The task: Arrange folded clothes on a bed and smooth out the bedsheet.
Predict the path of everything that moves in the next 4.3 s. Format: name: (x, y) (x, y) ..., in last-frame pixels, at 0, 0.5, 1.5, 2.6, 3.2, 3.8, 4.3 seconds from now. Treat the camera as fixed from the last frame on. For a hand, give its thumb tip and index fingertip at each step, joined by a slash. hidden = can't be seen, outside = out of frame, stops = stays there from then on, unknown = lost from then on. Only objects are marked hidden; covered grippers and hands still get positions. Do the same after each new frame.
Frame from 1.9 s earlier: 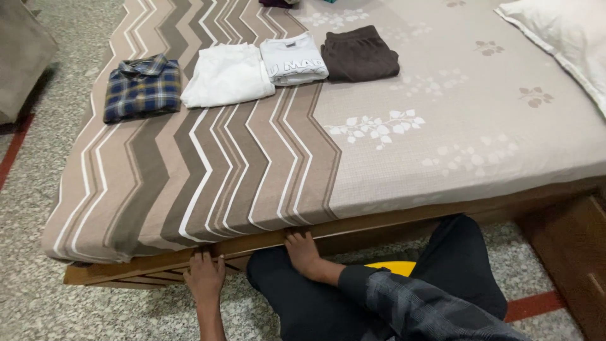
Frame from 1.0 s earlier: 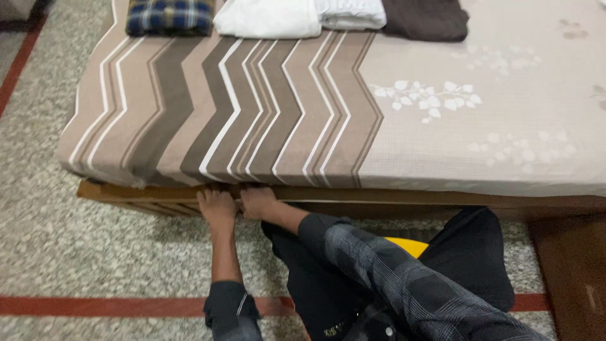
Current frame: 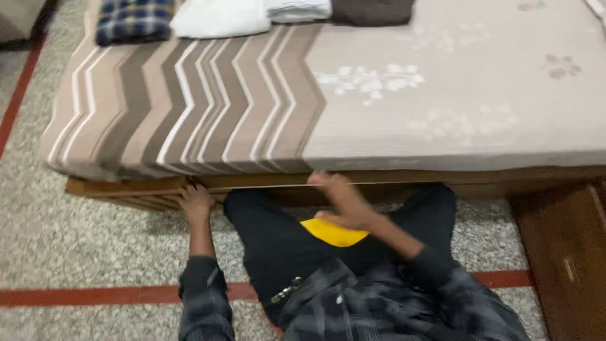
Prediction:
left hand: (217, 197)/(200, 188) (336, 160)/(336, 147) (335, 148)/(327, 127) (332, 143)/(325, 122) (320, 150)/(366, 137) (412, 200)/(394, 150) (355, 186)/(370, 162)
right hand: (317, 218)/(313, 182) (377, 170)/(410, 149) (382, 140)/(390, 121) (367, 103)/(384, 75) (332, 218)/(323, 187) (392, 159)/(364, 151) (413, 210)/(403, 172)

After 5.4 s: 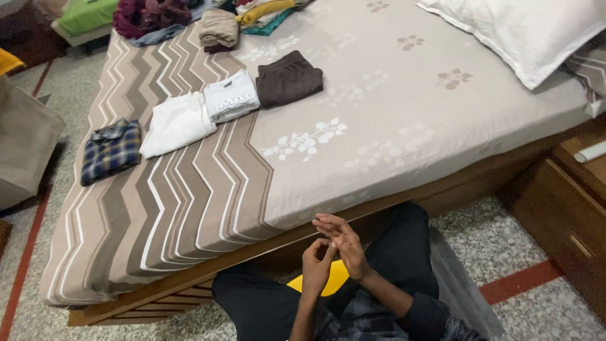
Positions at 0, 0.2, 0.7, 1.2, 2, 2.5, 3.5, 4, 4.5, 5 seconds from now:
left hand: (335, 244)/(335, 246) (333, 245)/(335, 244) (332, 253)/(339, 251) (334, 250)/(339, 253) (271, 182)/(256, 169) (271, 182)/(257, 170) (268, 184)/(253, 171) (267, 184)/(254, 173) (266, 186)/(253, 175) (266, 186)/(251, 177)
right hand: (337, 237)/(324, 216) (328, 241)/(315, 224) (334, 235)/(317, 228) (329, 241)/(312, 236) (323, 161)/(326, 145) (325, 163)/(327, 145) (324, 160)/(325, 142) (329, 160)/(330, 149) stops

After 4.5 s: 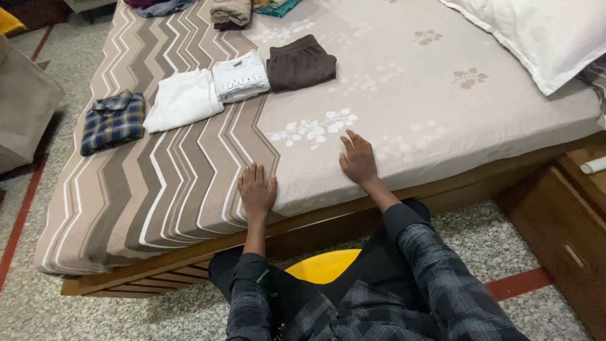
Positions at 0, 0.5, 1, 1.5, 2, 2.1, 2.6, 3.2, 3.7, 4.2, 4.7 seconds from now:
left hand: (273, 176)/(259, 165) (272, 176)/(257, 167) (271, 174)/(255, 162) (225, 193)/(212, 178) (180, 212)/(159, 203) (218, 189)/(200, 174) (279, 175)/(267, 157) (151, 228)/(129, 221) (199, 190)/(178, 182) (280, 180)/(267, 162) (215, 200)/(199, 185)
right hand: (341, 155)/(343, 140) (340, 154)/(340, 140) (337, 153)/(340, 137) (401, 140)/(406, 124) (406, 131)/(426, 114) (356, 138)/(368, 117) (316, 160)/(317, 141) (429, 133)/(436, 119) (390, 122)/(408, 105) (329, 155)/(332, 138) (437, 144)/(445, 128)

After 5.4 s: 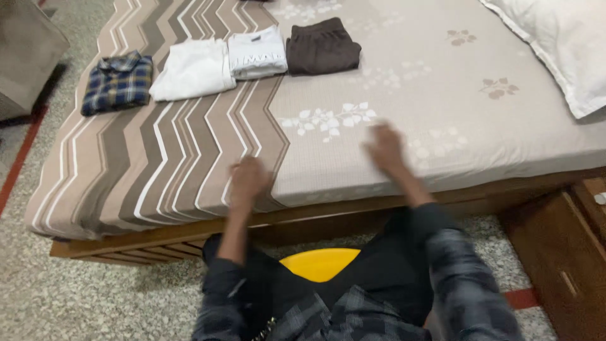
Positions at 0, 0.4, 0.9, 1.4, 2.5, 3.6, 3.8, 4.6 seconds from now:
beige patterned bedsheet: (325, 96) (325, 96) (325, 96) (325, 96) (325, 96) (324, 103) (325, 101) (384, 69)
left hand: (269, 171)/(257, 169) (301, 170)/(292, 153) (298, 175)/(287, 158) (298, 175)/(287, 158) (298, 177)/(287, 160) stops
right hand: (364, 145)/(372, 128) (324, 161)/(331, 142) (355, 173)/(362, 155) (356, 175)/(363, 158) (357, 178)/(364, 160) (394, 151)/(407, 134) (442, 149)/(458, 133) (332, 166)/(340, 146)

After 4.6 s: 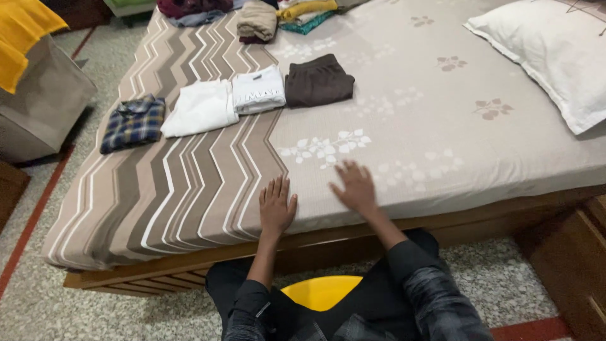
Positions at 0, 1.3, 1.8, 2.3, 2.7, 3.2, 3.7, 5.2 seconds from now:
left hand: (294, 195)/(285, 177) (265, 191)/(251, 173) (165, 200)/(145, 212) (247, 191)/(234, 190) (289, 170)/(274, 156) (290, 171)/(276, 158) (293, 190)/(280, 174) (299, 209)/(283, 188)
right hand: (330, 183)/(337, 164) (323, 171)/(331, 155) (348, 164)/(353, 144) (337, 162)/(342, 146) (348, 184)/(351, 164) (349, 185)/(351, 166) (349, 184)/(352, 164) (351, 191)/(354, 169)

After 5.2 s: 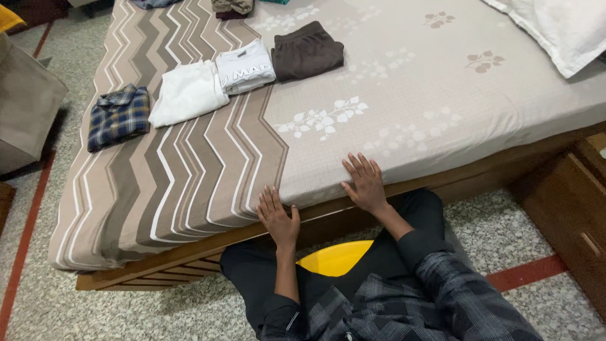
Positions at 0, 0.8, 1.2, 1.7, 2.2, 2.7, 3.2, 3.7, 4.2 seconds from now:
right hand: (343, 184)/(344, 162) (405, 132)/(415, 116) (404, 134)/(415, 118) (404, 133)/(415, 118) (404, 133)/(415, 118) (404, 133)/(415, 118) (417, 122)/(424, 115) (371, 146)/(365, 151) (344, 166)/(338, 172)

